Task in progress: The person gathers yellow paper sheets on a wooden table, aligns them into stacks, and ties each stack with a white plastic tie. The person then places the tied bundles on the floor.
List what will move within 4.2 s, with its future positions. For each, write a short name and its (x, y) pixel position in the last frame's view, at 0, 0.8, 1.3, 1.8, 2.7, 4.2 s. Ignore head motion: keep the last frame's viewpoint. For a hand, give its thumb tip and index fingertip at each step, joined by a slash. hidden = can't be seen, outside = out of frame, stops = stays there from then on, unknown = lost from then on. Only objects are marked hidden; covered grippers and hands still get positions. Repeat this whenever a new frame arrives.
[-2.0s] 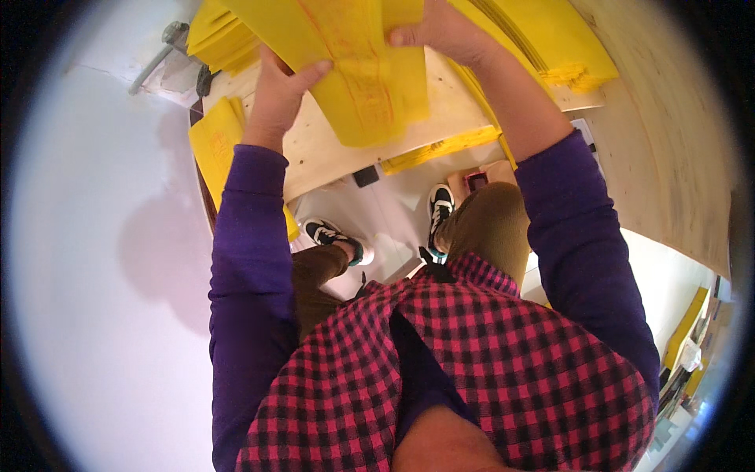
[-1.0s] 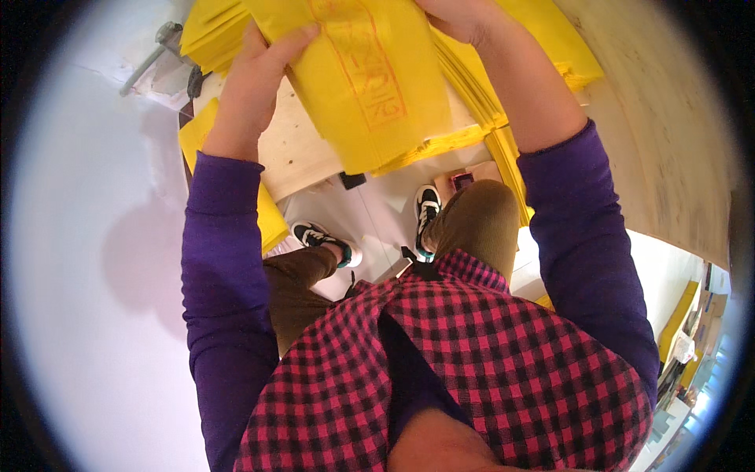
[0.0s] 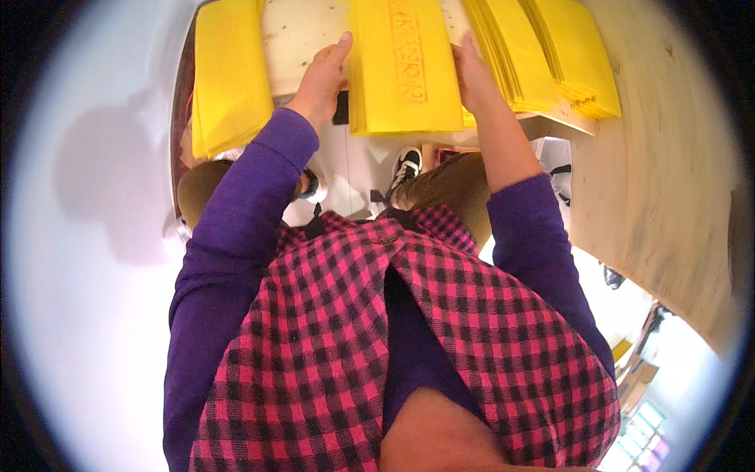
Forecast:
bunch of white plastic ties: hidden hidden (182, 243) (182, 243) (238, 167) (193, 219)
left hand: (344, 40)/(350, 50) (342, 95)/(372, 94) (348, 89)/(374, 91) (292, 168)/(305, 163) (217, 177)/(219, 173) (183, 245)/(183, 240)
right hand: (467, 35)/(433, 44) (469, 93)/(432, 87) (457, 95)/(429, 91) (517, 113)/(499, 110) (525, 150)/(528, 153) (514, 150)/(506, 144)

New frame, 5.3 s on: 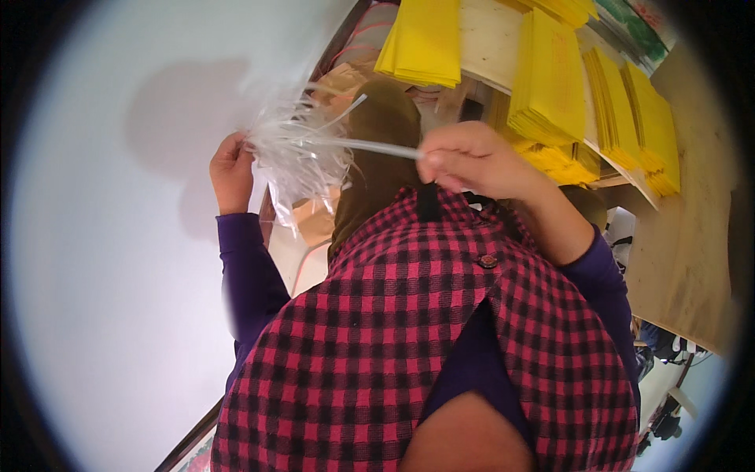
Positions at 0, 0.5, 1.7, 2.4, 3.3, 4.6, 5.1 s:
stack of yellow paper sheets with red print: (550, 80) (550, 80) (550, 80) (550, 80) (546, 80) (559, 126) (552, 128)
bunch of white plastic ties: (295, 147) (268, 128) hidden hidden hidden hidden hidden
single white plastic tie: (377, 146) (650, 155) (537, 172) (467, 103) hidden hidden hidden
left hand: (248, 143)/(249, 132) (232, 108)/(228, 106) (461, 149)/(455, 157) (479, 73)/(478, 82) (513, 67)/(513, 100) (539, 128)/(526, 143) (530, 143)/(522, 153)
right hand: (430, 161)/(430, 179) (708, 234)/(694, 249) (607, 201)/(601, 202) (584, 128)/(574, 124) (582, 111)/(547, 114) (586, 157)/(562, 156) (583, 165)/(560, 168)

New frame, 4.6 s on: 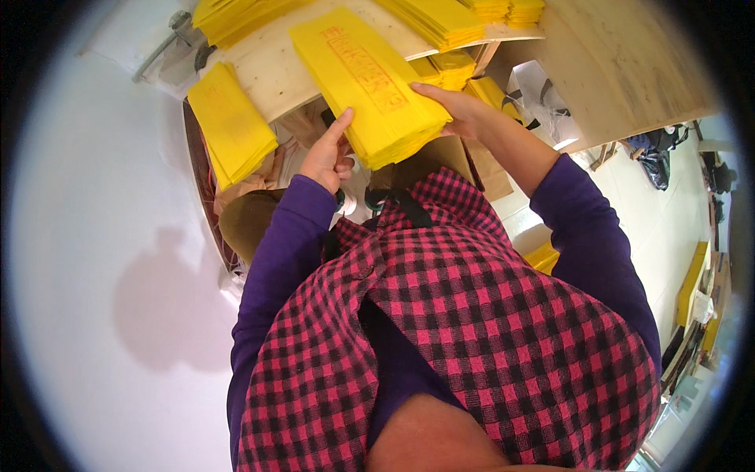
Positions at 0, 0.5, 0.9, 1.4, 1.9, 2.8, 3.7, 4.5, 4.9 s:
single white plastic tie: hidden hidden hidden (435, 62) (422, 62) (458, 46) (433, 85) hidden hidden
left hand: (349, 110)/(359, 128) (359, 126)/(367, 135) (362, 133)/(371, 141) (362, 135)/(370, 145) (365, 137)/(372, 144) (354, 140)/(370, 153) (359, 138)/(375, 144) (372, 133)/(372, 129) (363, 135)/(363, 130)
right hand: (413, 83)/(401, 100) (430, 83)/(418, 103) (419, 74)/(414, 73) (446, 27)/(438, 24) (442, 27)/(436, 26) (515, 4)/(511, 3) (428, 79)/(427, 79) (413, 112)/(416, 112) (404, 107)/(408, 108)

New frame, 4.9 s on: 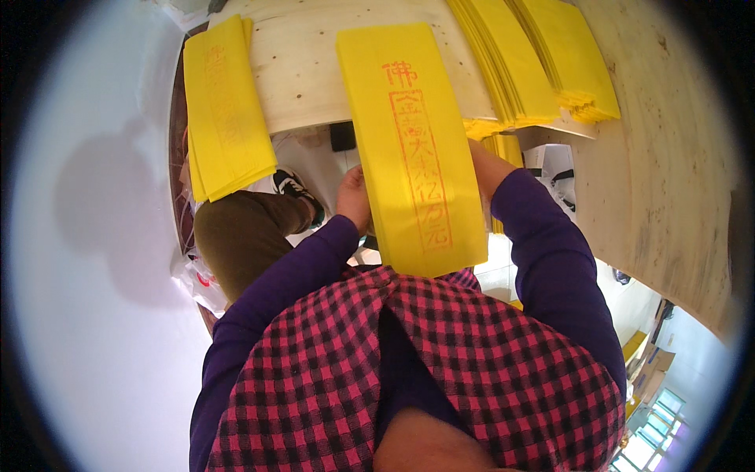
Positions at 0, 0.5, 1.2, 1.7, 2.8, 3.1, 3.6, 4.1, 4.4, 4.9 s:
single white plastic tie: hidden (359, 169) (496, 140) (517, 122) (378, 144) (384, 145) (396, 151) (449, 145) (438, 145) (366, 155)
left hand: (375, 176)/(375, 167) (346, 161)/(345, 153) (341, 156)/(347, 147) (330, 153)/(340, 142) (347, 147)/(352, 146) (360, 144)/(366, 143) (368, 154)/(373, 152) (364, 155)/(370, 150) (366, 153)/(372, 151) (368, 152)/(372, 144)
right hand: (427, 153)/(429, 153) (462, 147)/(462, 155) (529, 124)/(515, 129) (510, 104)/(488, 98) (404, 146)/(403, 148) (402, 148)/(405, 148) (412, 142)/(409, 139) (525, 106)/(515, 107) (489, 115)/(482, 117) (382, 156)/(382, 143)

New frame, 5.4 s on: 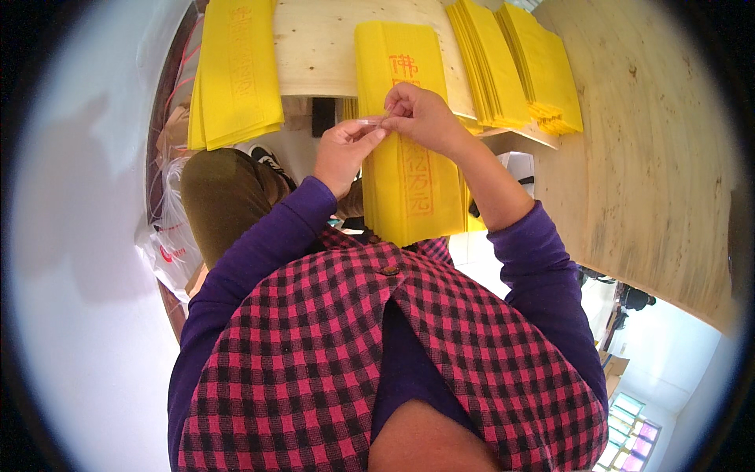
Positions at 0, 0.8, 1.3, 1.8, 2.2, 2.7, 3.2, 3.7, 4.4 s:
single white plastic tie: (375, 122) (410, 127) (406, 124) (403, 126) (400, 126) (366, 126) (374, 133) (379, 127) (376, 126)
left hand: (378, 127)/(386, 122) (377, 125)/(384, 123) (358, 119)/(370, 116) (350, 124)/(362, 123) (353, 124)/(364, 122) (355, 123)/(366, 122) (362, 127)/(368, 122) stops
right hand: (385, 123)/(390, 110) (402, 194)/(390, 156) (406, 187)/(390, 156) (407, 184)/(391, 157) (411, 173)/(397, 152) (370, 126)/(372, 115) (383, 127)/(383, 121) (384, 127)/(390, 124) (384, 125)/(383, 119)

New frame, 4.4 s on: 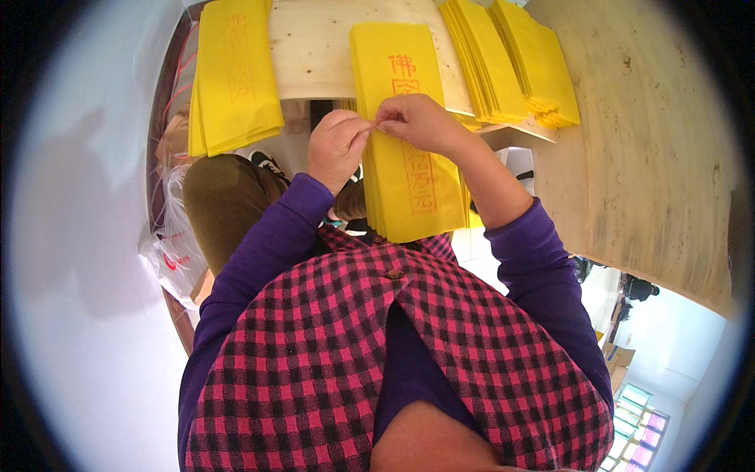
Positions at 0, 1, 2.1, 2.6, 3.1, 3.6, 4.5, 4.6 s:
left hand: (365, 130)/(369, 124) (354, 144)/(353, 145) (358, 142)/(358, 142) (358, 142)/(357, 141) (357, 141)/(358, 141) (352, 137)/(353, 141) (347, 137)/(345, 140) (349, 131)/(348, 135)
right hand: (383, 125)/(382, 120) (408, 124)/(408, 120) (373, 122)/(378, 120) (373, 115)/(377, 113) (376, 115)/(379, 114) (380, 119)/(380, 120) (392, 121)/(395, 122) (391, 126)/(393, 123)

